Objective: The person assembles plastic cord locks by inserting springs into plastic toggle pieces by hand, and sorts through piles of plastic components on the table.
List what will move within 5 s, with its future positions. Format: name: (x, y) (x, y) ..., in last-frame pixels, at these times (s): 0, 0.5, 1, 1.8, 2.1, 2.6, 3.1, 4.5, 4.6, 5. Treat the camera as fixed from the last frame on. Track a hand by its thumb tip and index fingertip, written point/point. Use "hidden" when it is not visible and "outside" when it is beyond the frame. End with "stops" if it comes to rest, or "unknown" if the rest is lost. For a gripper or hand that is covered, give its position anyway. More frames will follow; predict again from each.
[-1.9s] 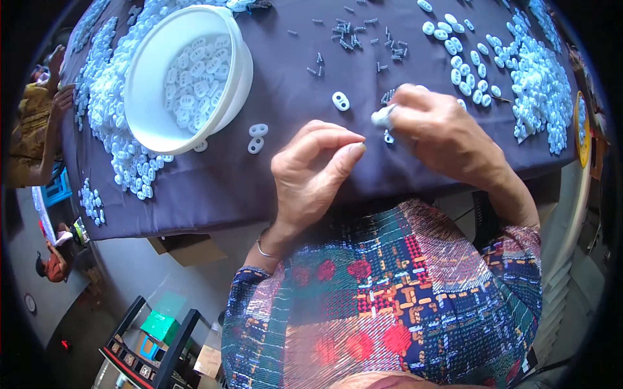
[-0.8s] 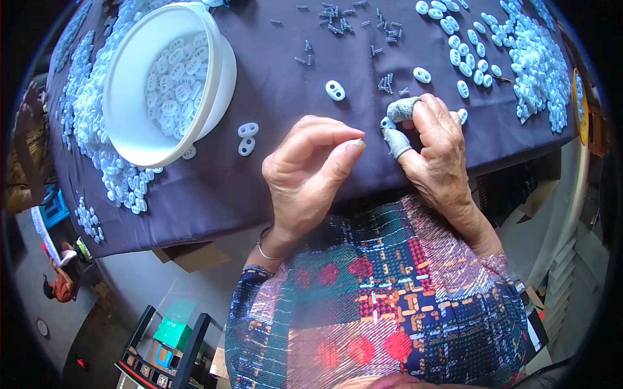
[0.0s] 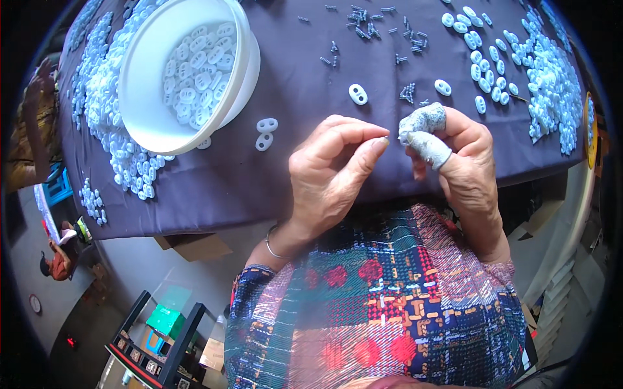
small plastic cord lock plunger: (403, 138) (386, 132) (385, 132) (381, 127) (382, 128) (384, 127) (382, 126) (393, 136) (390, 134) (410, 125)
small metal spring: (387, 136) (381, 135) (378, 135) (376, 131) (377, 131) (378, 130) hidden hidden hidden (401, 126)
left hand: (376, 144)/(376, 132) (375, 141)/(373, 130) (370, 141)/(370, 131) (371, 138)/(366, 131) (372, 137)/(368, 131) (373, 138)/(372, 127) (370, 133)/(370, 126) (391, 136)/(385, 140) (389, 134)/(382, 138) (345, 110)/(329, 99)
right hand: (409, 139)/(404, 128) (396, 135)/(391, 124) (393, 138)/(388, 123) (388, 135)/(381, 120) (390, 135)/(387, 124) (392, 127)/(386, 125) (390, 125)/(384, 125) (402, 140)/(399, 141) (400, 138)/(397, 139) (418, 131)/(411, 124)

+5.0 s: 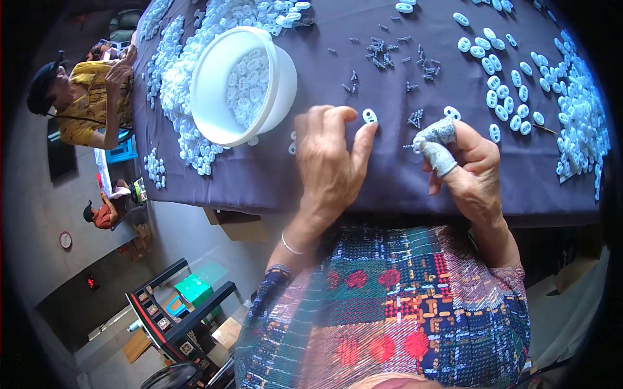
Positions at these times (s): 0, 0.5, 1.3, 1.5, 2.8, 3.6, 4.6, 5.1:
small plastic cord lock plunger: (418, 147) (419, 147) (401, 156) (401, 157) (394, 159) (389, 151) (390, 152) hidden
small metal spring: (408, 147) (410, 147) (395, 159) (395, 160) hidden hidden hidden hidden
white oval two-hole cord lock shell: (370, 117) (383, 144) (387, 161) (387, 163) (388, 161) (384, 154) stops
left hand: (365, 128)/(352, 118) (378, 140)/(375, 126) (381, 158)/(380, 149) (382, 159)/(381, 150) (385, 165)/(381, 154) (381, 158)/(378, 149) (383, 157)/(379, 149) (373, 148)/(375, 146)
right hand: (423, 153)/(418, 146) (426, 147)/(422, 143) (409, 156)/(411, 155) (410, 161)/(411, 159) (404, 160)/(404, 163) (396, 156)/(393, 153) (402, 155)/(402, 154) (389, 171)/(399, 145)

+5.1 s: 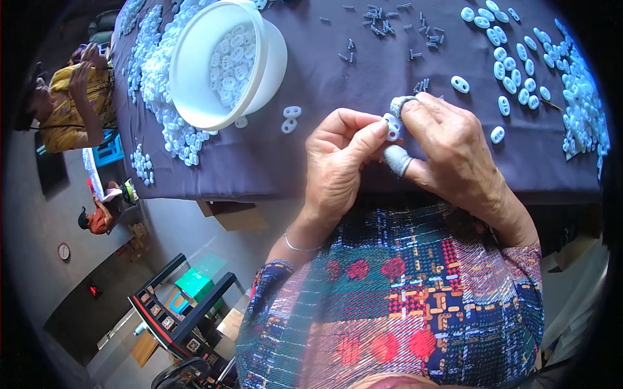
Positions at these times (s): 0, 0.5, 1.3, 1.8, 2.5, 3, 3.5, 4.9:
white oval two-hole cord lock shell: (391, 126) (399, 135) (399, 139) (396, 142) (392, 143) (392, 141) (393, 142) (392, 131)
left hand: (378, 122)/(379, 120) (388, 131)/(386, 129) (389, 132)/(386, 129) (386, 135)/(388, 138) (385, 139)/(387, 141) (384, 138)/(386, 141) (386, 140)/(386, 142) (382, 134)/(385, 135)
right hand: (395, 147)/(406, 118) (400, 149)/(416, 135) (400, 151)/(416, 143) (397, 154)/(414, 142) (397, 156)/(411, 146) (395, 156)/(404, 143) (398, 155)/(405, 139) (397, 147)/(404, 135)

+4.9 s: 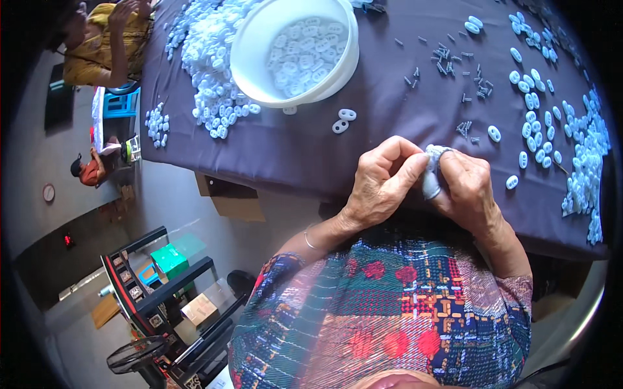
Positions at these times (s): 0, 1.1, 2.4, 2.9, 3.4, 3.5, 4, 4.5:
white oval two-hole cord lock shell: (494, 133) (489, 136) (410, 157) hidden hidden hidden hidden hidden
bunch of white oval cord lock shells: (535, 139) (535, 139) (535, 139) (535, 139) (535, 139) (535, 139) (537, 136) (528, 155)
left hand: (421, 158)/(421, 160) (482, 135)/(484, 122) (402, 164)/(408, 150) (390, 162)/(403, 152) (389, 160)/(407, 154) (390, 162)/(407, 156) (397, 168)/(414, 162) (393, 165)/(407, 160)
right hand: (428, 173)/(437, 164) (549, 170)/(555, 149) (476, 139)/(478, 118) (440, 121)/(440, 108) (444, 126)/(445, 111) (457, 138)/(458, 119) (530, 155)/(543, 141) (506, 160)/(521, 141)

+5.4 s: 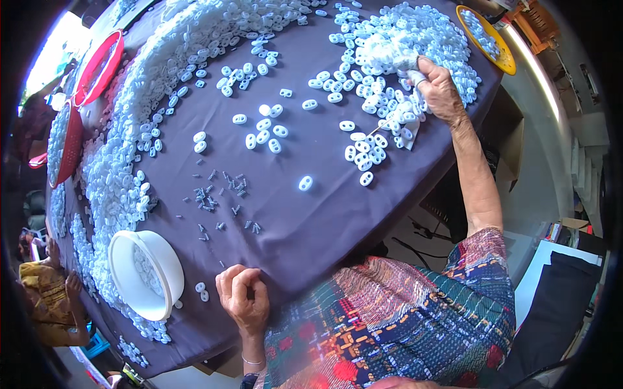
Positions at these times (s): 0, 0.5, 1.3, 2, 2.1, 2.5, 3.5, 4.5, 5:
right hand: (412, 76)/(397, 66) (390, 92)/(389, 79) (394, 91)/(394, 80) (397, 93)/(401, 83) (398, 94)/(404, 83) (364, 69)/(362, 64) (408, 113)/(403, 102) (448, 89)/(442, 78) (426, 118)/(421, 103)

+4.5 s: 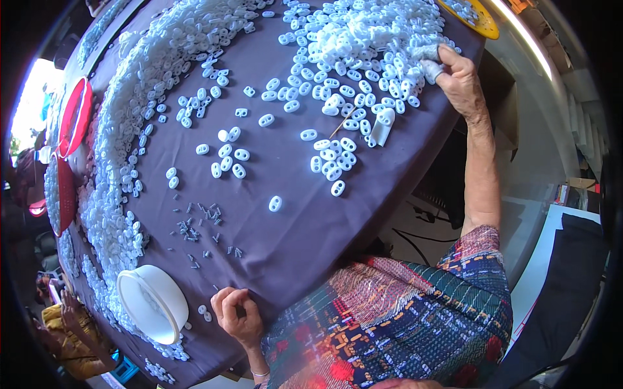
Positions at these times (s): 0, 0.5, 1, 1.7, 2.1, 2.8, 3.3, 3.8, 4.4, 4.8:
right hand: (423, 67)/(415, 56) (401, 105)/(393, 90) (390, 138)/(382, 127) (431, 82)/(430, 73) (424, 79)/(426, 72) (374, 73)/(373, 64) (321, 88)/(313, 78) (411, 82)/(415, 72) (402, 92)/(406, 78) (405, 88)/(411, 81)

